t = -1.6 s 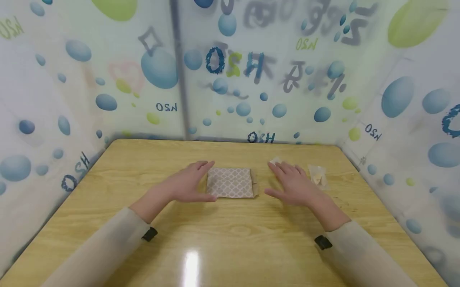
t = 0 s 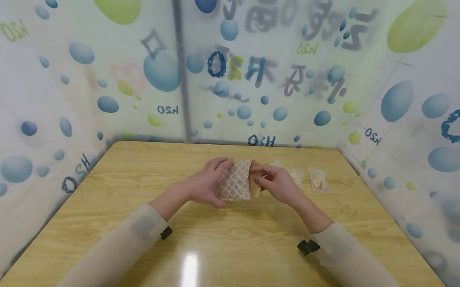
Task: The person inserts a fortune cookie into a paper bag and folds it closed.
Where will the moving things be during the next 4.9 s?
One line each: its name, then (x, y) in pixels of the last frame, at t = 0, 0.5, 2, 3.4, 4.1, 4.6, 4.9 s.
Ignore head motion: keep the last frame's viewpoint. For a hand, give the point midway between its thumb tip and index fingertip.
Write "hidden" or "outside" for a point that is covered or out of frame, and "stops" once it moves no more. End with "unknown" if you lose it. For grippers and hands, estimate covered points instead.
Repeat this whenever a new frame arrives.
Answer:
patterned paper bag: (238, 181) (236, 179) (232, 177) (231, 173) (237, 181) (233, 178) (232, 178)
left hand: (226, 183) (223, 183) (221, 182) (219, 177) (224, 184) (218, 181) (218, 182)
right hand: (248, 176) (247, 175) (245, 170) (245, 171) (252, 177) (280, 169) (313, 171)

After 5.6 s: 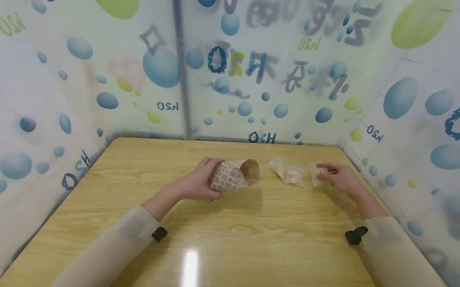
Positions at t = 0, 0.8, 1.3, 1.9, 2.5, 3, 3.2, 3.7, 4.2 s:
wrapped fortune cookie: (318, 175) (266, 178) (261, 174) (255, 172) (254, 174) hidden hidden hidden hidden
right hand: (312, 170) (264, 170) (256, 167) (258, 167) (249, 172) (256, 170) (272, 162) (292, 169) (292, 175)

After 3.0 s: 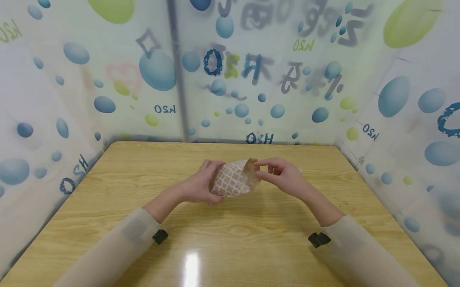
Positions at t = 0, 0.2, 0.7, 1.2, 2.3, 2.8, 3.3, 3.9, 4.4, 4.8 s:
wrapped fortune cookie: (291, 175) (291, 175) (291, 175) (292, 177) (263, 170) (251, 174) (248, 172) (245, 171) (246, 174) hidden
right hand: (253, 170) (269, 162) (290, 169) (289, 175) (269, 167) (255, 170) (250, 169) (252, 169) (246, 172) (242, 174)

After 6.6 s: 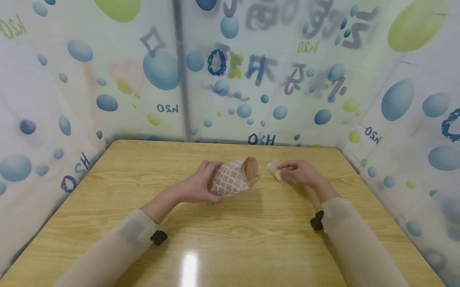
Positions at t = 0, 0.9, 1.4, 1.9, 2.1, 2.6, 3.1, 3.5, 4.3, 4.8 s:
wrapped fortune cookie: (279, 171) (286, 171) (272, 173) (261, 178) (259, 175) (255, 173) (254, 171) (255, 172) (251, 172) (250, 172)
right hand: (275, 170) (280, 168) (270, 169) (258, 170) (257, 167) (251, 170) (252, 164) (254, 165) stops

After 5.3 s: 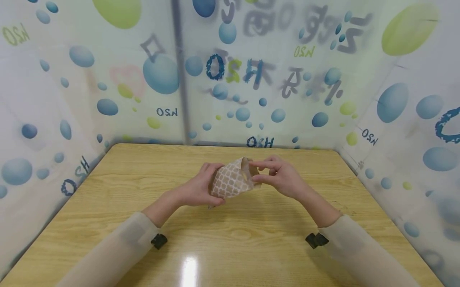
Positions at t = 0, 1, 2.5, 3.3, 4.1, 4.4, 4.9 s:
patterned paper bag: (233, 179) (234, 181) (239, 172) (237, 187) stops
left hand: (221, 184) (223, 185) (227, 172) (226, 176) (228, 178) stops
right hand: (248, 171) (243, 176) (246, 167) (247, 172) (243, 180) stops

